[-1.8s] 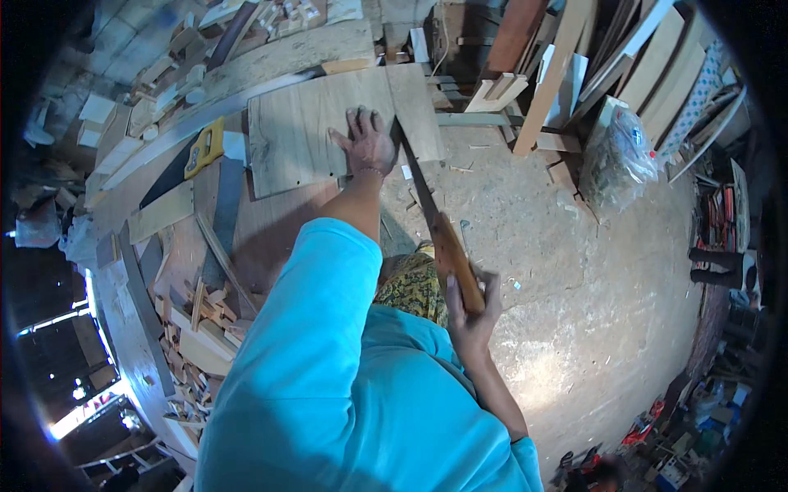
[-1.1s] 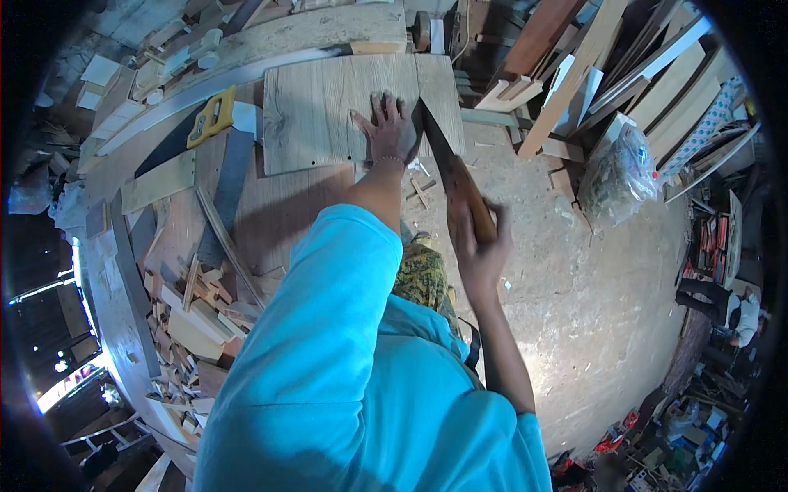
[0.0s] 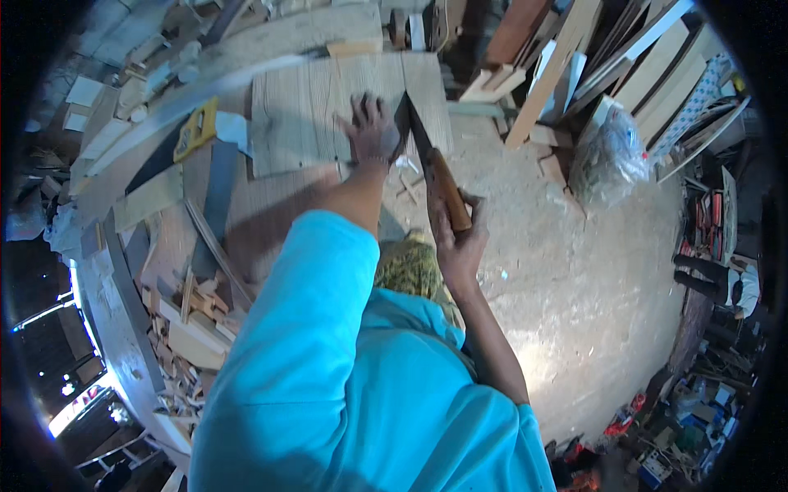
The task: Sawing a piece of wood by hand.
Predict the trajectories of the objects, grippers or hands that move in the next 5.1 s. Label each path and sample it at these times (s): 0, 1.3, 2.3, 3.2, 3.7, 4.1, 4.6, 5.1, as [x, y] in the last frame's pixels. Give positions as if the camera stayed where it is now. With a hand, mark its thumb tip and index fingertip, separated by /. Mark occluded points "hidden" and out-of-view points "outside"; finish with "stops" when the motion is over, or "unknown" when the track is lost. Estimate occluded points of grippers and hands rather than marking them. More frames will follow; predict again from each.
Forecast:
hand saw with brown wooden handle: [432, 156] [436, 177] [430, 166] [430, 159] [422, 143] [441, 200] [444, 219] [430, 179]
right hand: [436, 202]/[453, 190] [439, 220]/[455, 201] [445, 200]/[458, 184] [440, 206]/[454, 187] [434, 182]/[445, 167] [451, 234]/[465, 217] [454, 265]/[468, 246] [438, 228]/[454, 208]

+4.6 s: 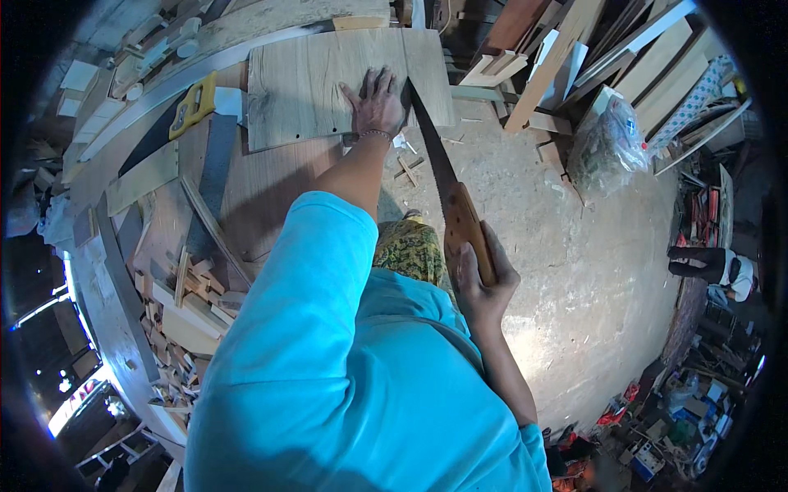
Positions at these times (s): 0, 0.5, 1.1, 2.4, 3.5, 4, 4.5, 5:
hand saw with brown wooden handle: [453, 192] [439, 151] [433, 137] [432, 118] [439, 108] [448, 137] [437, 118] [412, 114]
left hand: [390, 97]/[392, 76] [391, 94]/[391, 77] [390, 97]/[392, 79] [394, 95]/[396, 80] [393, 98]/[391, 78] [382, 98]/[382, 79] [372, 106]/[374, 82] [348, 112]/[344, 91]
right hand: [464, 238]/[477, 220] [447, 200]/[462, 182] [441, 187]/[459, 167] [440, 163]/[456, 148] [447, 145]/[457, 133] [449, 178]/[462, 160] [432, 164]/[447, 143] [409, 168]/[426, 137]

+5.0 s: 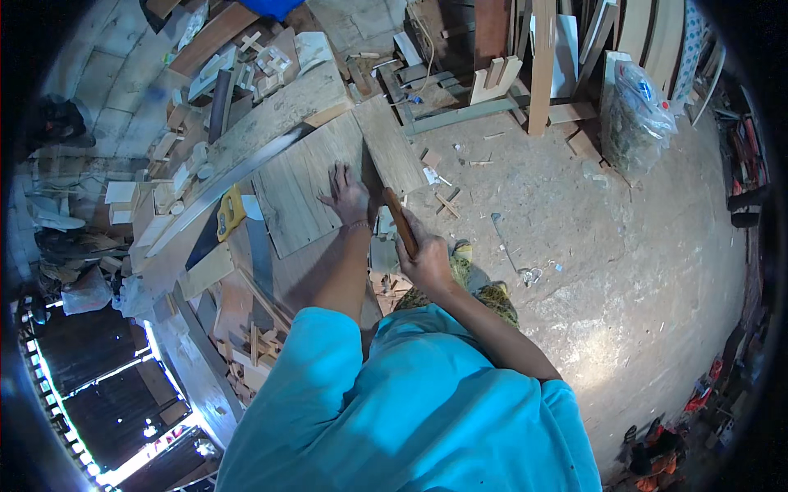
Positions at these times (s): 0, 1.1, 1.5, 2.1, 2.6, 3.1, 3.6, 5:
hand saw with brown wooden handle: [389, 194] [387, 196] [412, 248] [424, 247] [400, 219] [391, 193] [389, 198] [399, 216]
left hand: [357, 185]/[348, 168] [363, 172]/[352, 154] stops
right hand: [398, 243]/[407, 211] [391, 235]/[404, 210] [422, 297]/[435, 263] [440, 290]/[451, 259] [421, 264]/[431, 235] [406, 234]/[414, 212] [403, 235]/[413, 212] [418, 262]/[431, 235]

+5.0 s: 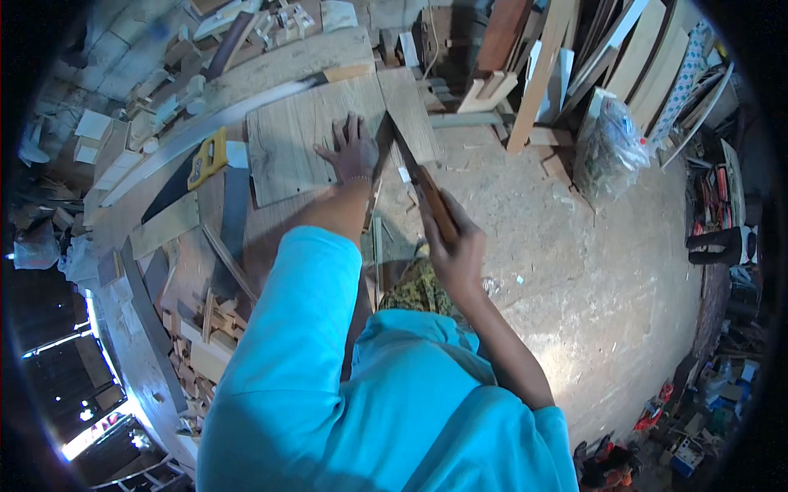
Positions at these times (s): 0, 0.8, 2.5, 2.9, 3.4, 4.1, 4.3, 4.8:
hand saw with brown wooden handle: [420, 172] [439, 217] [411, 149] [407, 149] [413, 163] [407, 149] [421, 184] [410, 155]
right hand: [433, 222]/[448, 197] [448, 261]/[460, 231] [416, 187]/[429, 161] [409, 189]/[422, 164] [422, 216]/[434, 191] [413, 185]/[425, 167] [431, 237]/[447, 207] [419, 202]/[430, 177]

